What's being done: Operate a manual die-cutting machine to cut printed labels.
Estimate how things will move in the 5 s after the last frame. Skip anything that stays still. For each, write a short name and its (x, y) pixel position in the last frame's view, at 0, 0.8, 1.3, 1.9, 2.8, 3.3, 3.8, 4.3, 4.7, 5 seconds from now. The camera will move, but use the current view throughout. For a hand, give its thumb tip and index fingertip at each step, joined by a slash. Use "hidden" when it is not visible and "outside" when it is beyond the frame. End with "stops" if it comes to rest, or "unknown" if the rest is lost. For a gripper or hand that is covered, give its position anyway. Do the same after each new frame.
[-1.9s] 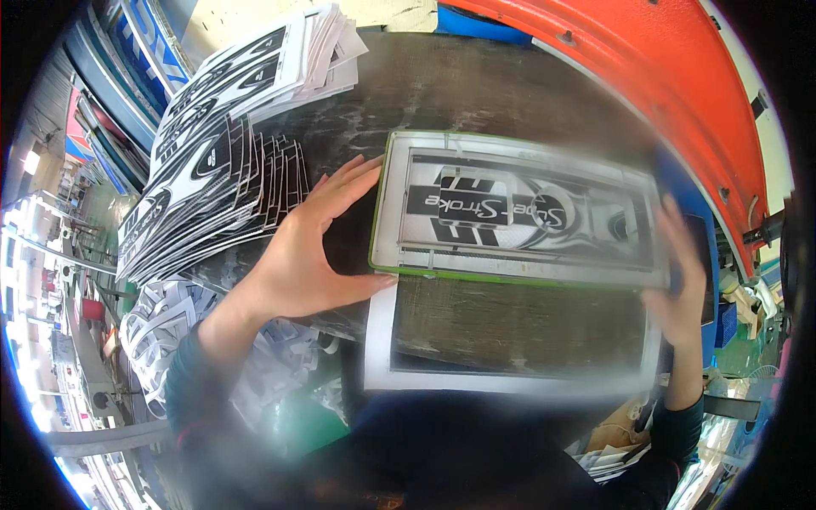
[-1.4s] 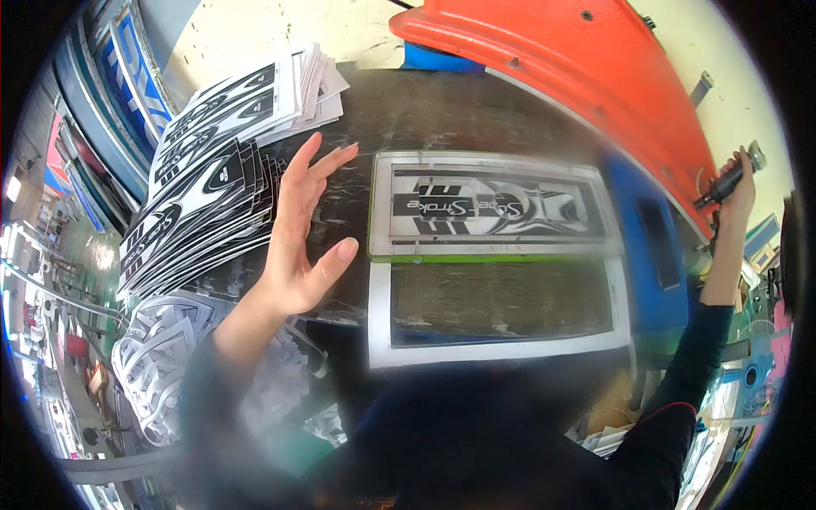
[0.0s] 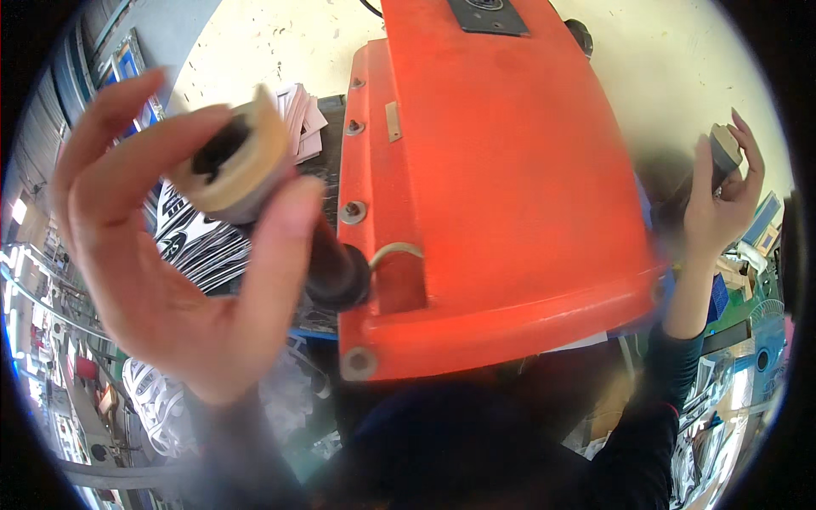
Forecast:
clear cutting die with green rim: (461, 222) (461, 222) (461, 222) (461, 222) (461, 222) (451, 215) (463, 149) (593, 129) (602, 125) (620, 103)
orange press swing head with handles: (504, 191) (462, 192) (533, 190) (550, 115) (535, 93) stops
black and white SuperStroke label: (459, 225) (459, 225) (459, 225) (459, 225) (459, 225) (459, 225) (459, 225) (470, 227) (428, 237) (208, 184)
left hand: (272, 185)/(205, 103) (166, 195)/(175, 161) (309, 249)/(269, 183) (366, 284)/(325, 190) (360, 291)/(327, 194) (370, 287)/(328, 191) (361, 244)/(347, 184) (383, 228)/(375, 208) (308, 241)/(301, 221) (126, 219)/(127, 208)
right hand: (701, 138)/(730, 123) (693, 159)/(721, 142) (716, 136)/(743, 125) (754, 182)/(710, 140) (623, 178)/(651, 147) (518, 270)/(530, 220) (552, 240)/(563, 204) (608, 212)/(583, 185) (612, 204)/(590, 174) (634, 203)/(609, 179)

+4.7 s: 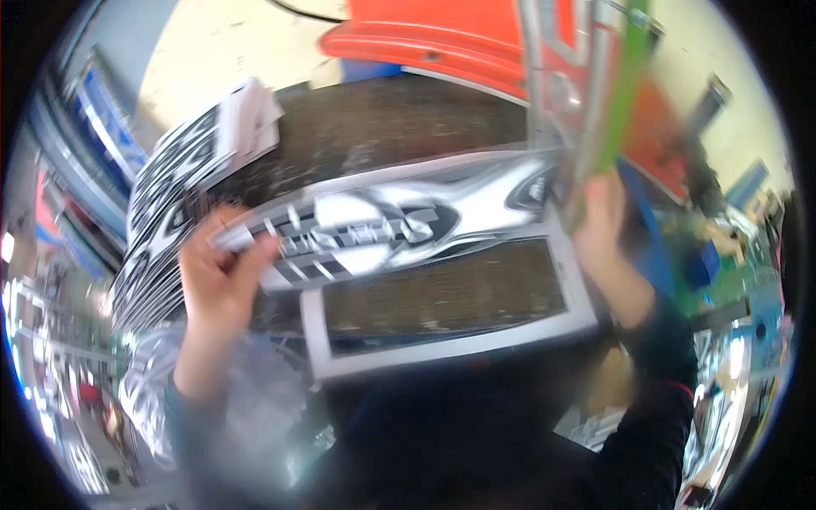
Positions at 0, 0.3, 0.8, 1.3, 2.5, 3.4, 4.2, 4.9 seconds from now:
clear cutting die with green rim: (584, 89) (604, 66) (632, 62) (651, 108) (662, 96) (664, 124) (427, 226) (426, 235)
white printed label sheet: (440, 259) (440, 259) (440, 259) (137, 186) hidden hidden hidden hidden
black and white SuperStroke label: (389, 227) (169, 191) (163, 233) stops
white printed label sheet: (185, 150) (185, 150) (185, 150) (185, 150) (183, 72) (441, 202) (438, 183) (438, 183)
left hand: (262, 243)/(254, 222) (95, 240)/(96, 228) (298, 277)/(282, 227) unknown
right hand: (599, 179)/(573, 144) (624, 175)/(595, 149) (654, 172)/(630, 142) (673, 207)/(658, 170) (661, 212)/(644, 183) (652, 214)/(638, 177) (501, 286)/(518, 225) (500, 293)/(514, 235)

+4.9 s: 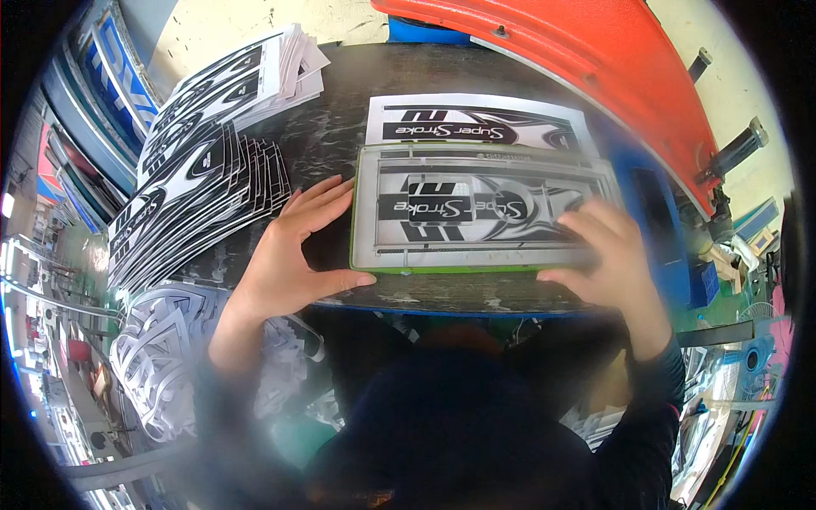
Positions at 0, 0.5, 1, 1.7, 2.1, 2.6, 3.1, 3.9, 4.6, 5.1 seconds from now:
left hand: (363, 285)/(356, 189) (332, 287)/(341, 187) (327, 288)/(334, 190) (342, 287)/(331, 192) (340, 289)/(332, 192) (338, 292)/(331, 192) (347, 293)/(351, 188) (352, 293)/(358, 186) (320, 255)/(315, 156) (311, 223)/(308, 75)
right hand: (545, 277)/(568, 222) (587, 276)/(618, 177) (589, 279)/(609, 191) (588, 281)/(607, 194) unknown

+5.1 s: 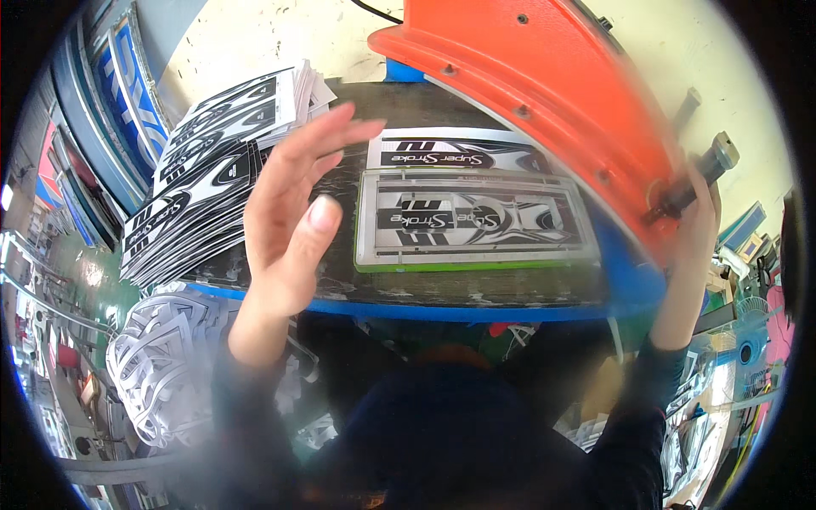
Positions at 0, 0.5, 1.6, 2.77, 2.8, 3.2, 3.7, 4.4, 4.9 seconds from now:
clear cutting die with green rim: (476, 221) (476, 221) (476, 221) (476, 221) (476, 221) (476, 221) (476, 221) (504, 132) (622, 139)
orange press swing head with handles: (567, 89) (573, 147) (505, 173) (572, 108) (575, 111) (567, 85) (560, 91) stops
black and white SuperStroke label: (476, 222) (476, 222) (476, 222) (476, 222) (476, 222) (476, 222) (476, 222) (476, 222) (495, 275)
left hand: (346, 204)/(341, 106) (527, 260)/(587, 74) (265, 81)/(231, 89) (374, 288)/(349, 197) (374, 288)/(350, 197) (372, 289)/(359, 199) (367, 292)/(358, 198) (395, 190)/(388, 156) (415, 304)/(428, 299)
right hand: (690, 169)/(686, 160) (698, 168)/(717, 132) (685, 143)/(709, 147) (739, 172)/(704, 141) (735, 165)/(704, 143) (700, 126)/(699, 141) (636, 183)/(651, 163) (573, 244)/(574, 210) (629, 218)/(592, 194)

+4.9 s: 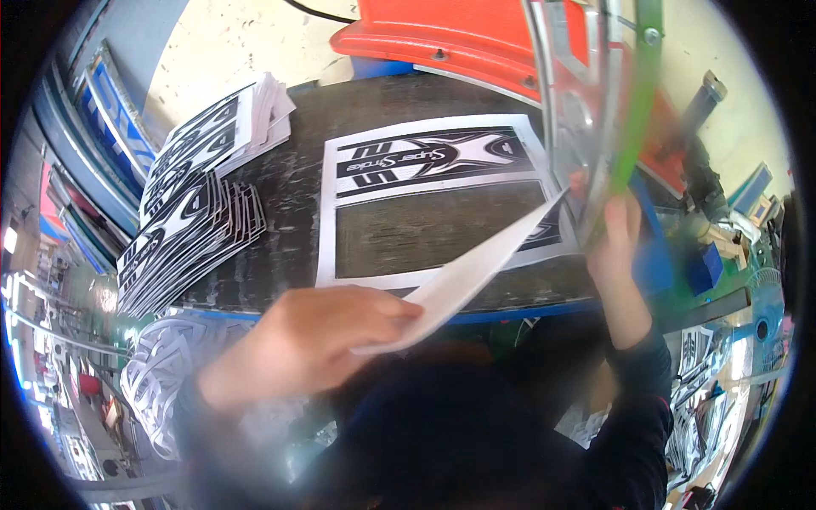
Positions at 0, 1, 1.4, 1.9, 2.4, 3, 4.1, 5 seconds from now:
clear cutting die with green rim: (597, 108) (633, 86) (578, 86) (449, 186) (438, 208) (436, 211) (453, 216) (441, 230)
white printed label sheet: (440, 194) (440, 194) (448, 243) (451, 263) stops
black and white SuperStroke label: (465, 278) (171, 223) stops
left hand: (370, 317)/(378, 314) (396, 187)/(399, 141) (436, 321)/(450, 244) (327, 268)/(329, 207) (333, 283)/(321, 196) (332, 284)/(322, 200) (321, 289)/(308, 206) (309, 291)/(300, 208)
right hand: (618, 201)/(578, 175) (636, 196)/(609, 171) (615, 210)/(627, 170) (520, 249)/(538, 192) (502, 264)/(516, 206) (501, 264)/(516, 210) (550, 267)/(563, 176) unknown

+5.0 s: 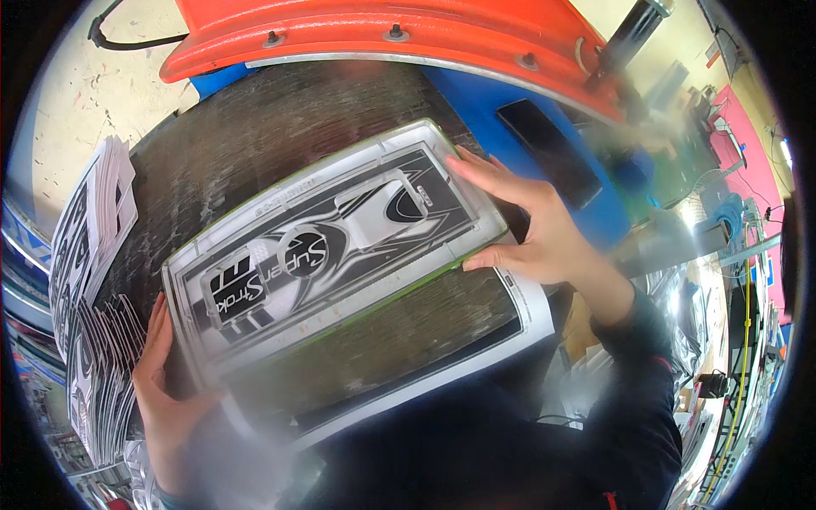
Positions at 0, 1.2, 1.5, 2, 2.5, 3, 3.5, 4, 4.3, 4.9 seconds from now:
clear cutting die with green rim: (331, 252) (327, 252) (309, 261) (298, 258) (288, 263) (300, 266) (300, 266) (300, 266) hidden hidden
orange press swing head with handles: (402, 25) (402, 25) (402, 25) (402, 25) (402, 25) outside outside (328, 182) (239, 237) (222, 268)
left hand: (222, 392)/(170, 305) (218, 392)/(172, 305) (235, 382)/(186, 295) (237, 386)/(184, 298) (234, 382)/(185, 299) (203, 348)/(196, 312) (158, 327)/(145, 266) unknown

